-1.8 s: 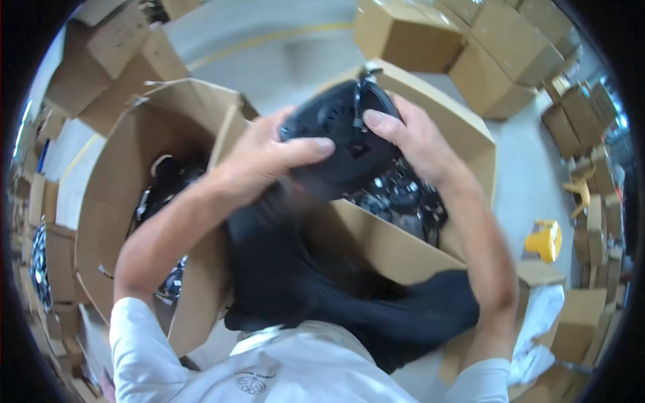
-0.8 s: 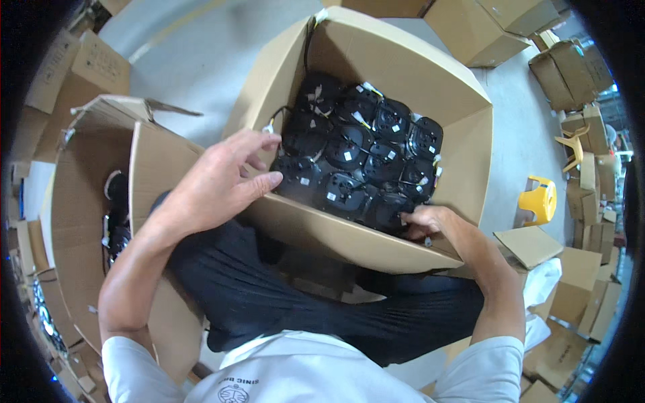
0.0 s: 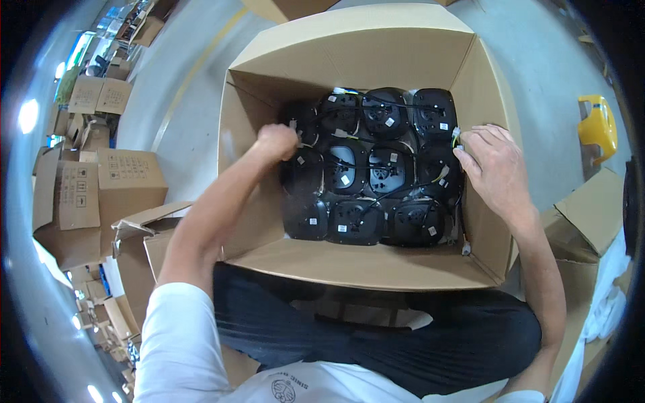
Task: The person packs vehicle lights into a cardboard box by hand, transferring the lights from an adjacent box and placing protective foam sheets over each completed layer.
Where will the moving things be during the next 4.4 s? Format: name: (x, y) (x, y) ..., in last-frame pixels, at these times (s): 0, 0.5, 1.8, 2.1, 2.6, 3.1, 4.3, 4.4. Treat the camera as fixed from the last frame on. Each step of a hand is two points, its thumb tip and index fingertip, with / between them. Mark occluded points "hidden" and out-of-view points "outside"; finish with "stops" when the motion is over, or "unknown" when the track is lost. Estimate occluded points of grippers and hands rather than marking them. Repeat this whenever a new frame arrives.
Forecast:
white foam sheet: (603, 297) (603, 297) hidden hidden hidden outside (301, 137) (305, 145)
white foam sheet: hidden hidden hidden hidden hidden (270, 329) (264, 287) (264, 287)
left hand: (290, 148)/(285, 146) (288, 179)/(272, 166) (325, 216)/(319, 195) (322, 219)/(319, 198) outside (205, 309)/(212, 296) (250, 242)/(244, 225) (251, 242)/(247, 223)
right hand: (463, 153)/(469, 140) (455, 129)/(458, 122) unknown

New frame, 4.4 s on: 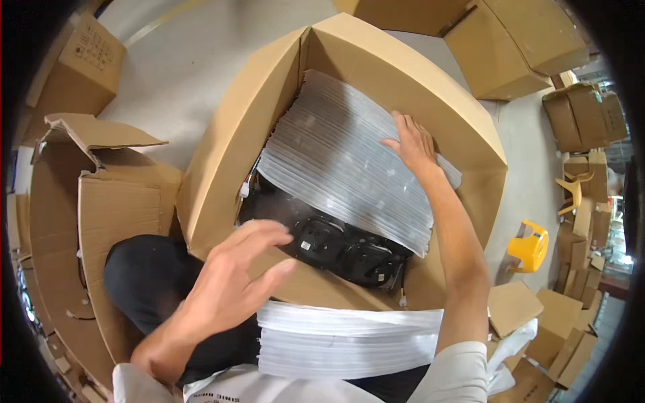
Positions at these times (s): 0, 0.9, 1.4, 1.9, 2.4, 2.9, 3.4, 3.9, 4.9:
white foam sheet: (348, 161) (391, 133) stops
white foam sheet: (348, 341) (380, 380) (353, 345) (349, 330) (333, 317) (373, 207) (392, 196) (387, 198) (362, 188)
left hand: (298, 262)/(294, 234) (352, 319)/(351, 307) (393, 281)/(423, 220) (374, 282)/(415, 269) (393, 234)/(390, 219) (344, 138)/(342, 131) (350, 112)/(357, 104) (313, 193)/(313, 190) (297, 190)/(298, 186)
right hand: (395, 132)/(402, 112) (406, 330)/(410, 294) (476, 267)/(462, 283) (451, 254)/(437, 281) (435, 279)/(449, 253) (454, 227)/(465, 204) (485, 215)/(489, 194) (415, 239)/(417, 220) (409, 248)/(408, 244)

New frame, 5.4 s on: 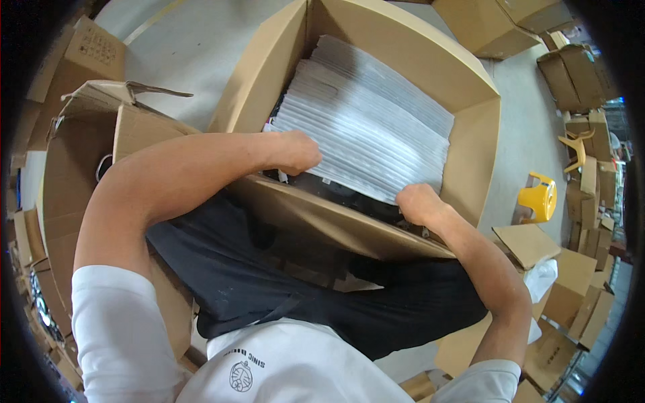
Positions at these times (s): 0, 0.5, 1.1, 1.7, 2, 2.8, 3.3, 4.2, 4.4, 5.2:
white foam sheet: (358, 136) (360, 145) (331, 156) stops
black chrome-rimmed vehicle light: (105, 167) (105, 167) (105, 167) (105, 167) (105, 167) (116, 160) (67, 164) (428, 108) outside (505, 82)
black chrome-rimmed vehicle light: hidden hidden hidden (143, 171) (143, 171) (143, 171) (143, 171) (92, 162) hidden (579, 139)
left hand: (297, 163)/(297, 162) (390, 124)/(381, 109) (378, 100)/(363, 86) (133, 209)/(125, 207) (150, 178)/(131, 163) (116, 170)/(114, 167) (37, 198)/(39, 187) (112, 150)/(114, 137) unknown
right hand: (407, 208)/(409, 207) (401, 195)/(403, 196) (378, 215)/(382, 214) (415, 175)/(417, 164) (413, 197)/(416, 182) (421, 226)/(425, 208) (230, 195)/(245, 148) (522, 131)/(491, 81) (459, 9)/outside (561, 122)/(529, 85)

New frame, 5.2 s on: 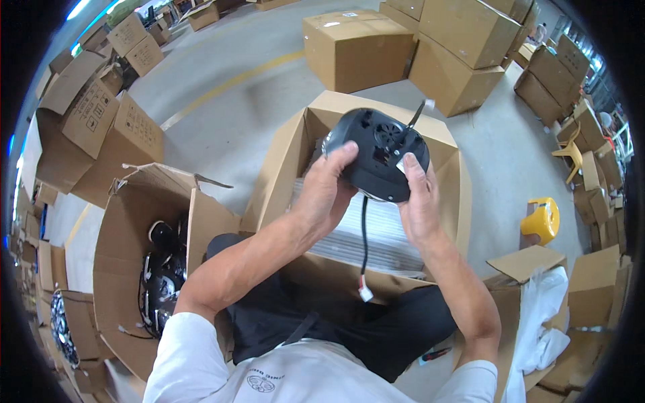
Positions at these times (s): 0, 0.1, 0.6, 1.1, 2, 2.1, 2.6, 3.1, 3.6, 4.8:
black chrome-rimmed vehicle light: (381, 153) (379, 164) (333, 193) (326, 149) (324, 156) stops
black chrome-rimmed vehicle light: (363, 171) (358, 171) (309, 193) (321, 157) hidden hidden hidden hidden hidden hidden
black chrome-rimmed vehicle light: hidden hidden hidden hidden (196, 234) (196, 230) (148, 211) (214, 164) (140, 162) (252, 184)
black chrome-rimmed vehicle light: hidden hidden hidden hidden (192, 277) (192, 277) (192, 277) (195, 273) (113, 186) (244, 165)
left hand: (353, 146)/(369, 144) (357, 164)/(364, 165) (309, 129)/(314, 143) (325, 180)/(321, 161) (216, 247)/(198, 230) (213, 238)/(199, 229) (148, 226)/(157, 219) (196, 276)/(193, 272) (124, 205)/(128, 181) (210, 163)/(233, 169)
right hand: (411, 158)/(401, 145) (407, 160)/(397, 149) (341, 181)/(340, 169) (330, 140)/(340, 143) (391, 221)/(397, 216) (380, 226)/(385, 220) (183, 223)/(189, 201) (236, 162)/(233, 151) (148, 195)/(157, 152) (258, 186)/(282, 153)

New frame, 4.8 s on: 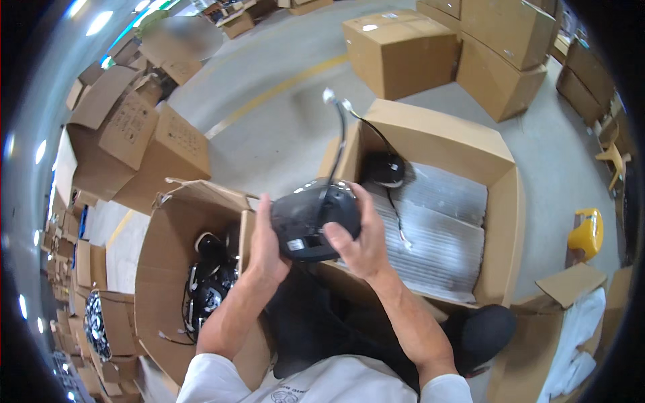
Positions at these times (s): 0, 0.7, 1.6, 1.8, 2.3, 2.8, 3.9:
black chrome-rimmed vehicle light: (314, 220) (403, 168) (433, 181) stops
black chrome-rimmed vehicle light: (307, 207) (398, 159) hidden hidden hidden hidden hidden
black chrome-rimmed vehicle light: hidden hidden hidden (241, 299) (249, 313) (145, 302) (196, 234)
black chrome-rimmed vehicle light: hidden hidden hidden hidden (228, 316) (168, 266) (233, 232)
left hand: (265, 195)/(292, 201) (302, 192)/(329, 198) (232, 249)/(238, 242) (214, 274)/(213, 279) (263, 300)/(254, 295) (160, 314)/(157, 281) (206, 242)/(207, 227)
right hand: (325, 230)/(348, 185) (414, 166)/(417, 160) (439, 201)/(446, 203) (467, 216)/(470, 220) (442, 245)/(445, 242) (326, 249)/(326, 235) (258, 230)/(264, 194)

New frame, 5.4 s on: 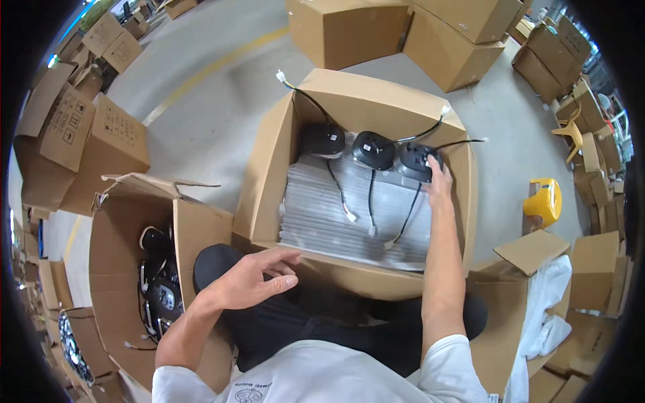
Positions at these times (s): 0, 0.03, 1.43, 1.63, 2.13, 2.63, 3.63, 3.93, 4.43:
black chrome-rimmed vehicle light: hidden hidden (136, 294) (125, 281) (188, 217) (151, 214) (171, 251) (300, 165) hidden
black chrome-rimmed vehicle light: hidden hidden (142, 336) (158, 330) (188, 319) (116, 282) (155, 214) (292, 175) hidden
left hand: (292, 284)/(292, 255) (292, 280)/(293, 253) (137, 310)/(135, 296) (113, 289)/(120, 268) (196, 316)/(176, 309) (109, 282)/(106, 269) (153, 280)/(140, 193) (223, 202)/(189, 169) (223, 223)/(211, 191)
right hand: (423, 153)/(425, 153) (425, 156)/(430, 157) (216, 243)/(219, 214) (129, 303)/(130, 264) (182, 209)/(194, 183) (169, 227)/(168, 202) (188, 293)/(194, 188) (306, 159)/(313, 152) (305, 177)/(317, 181)

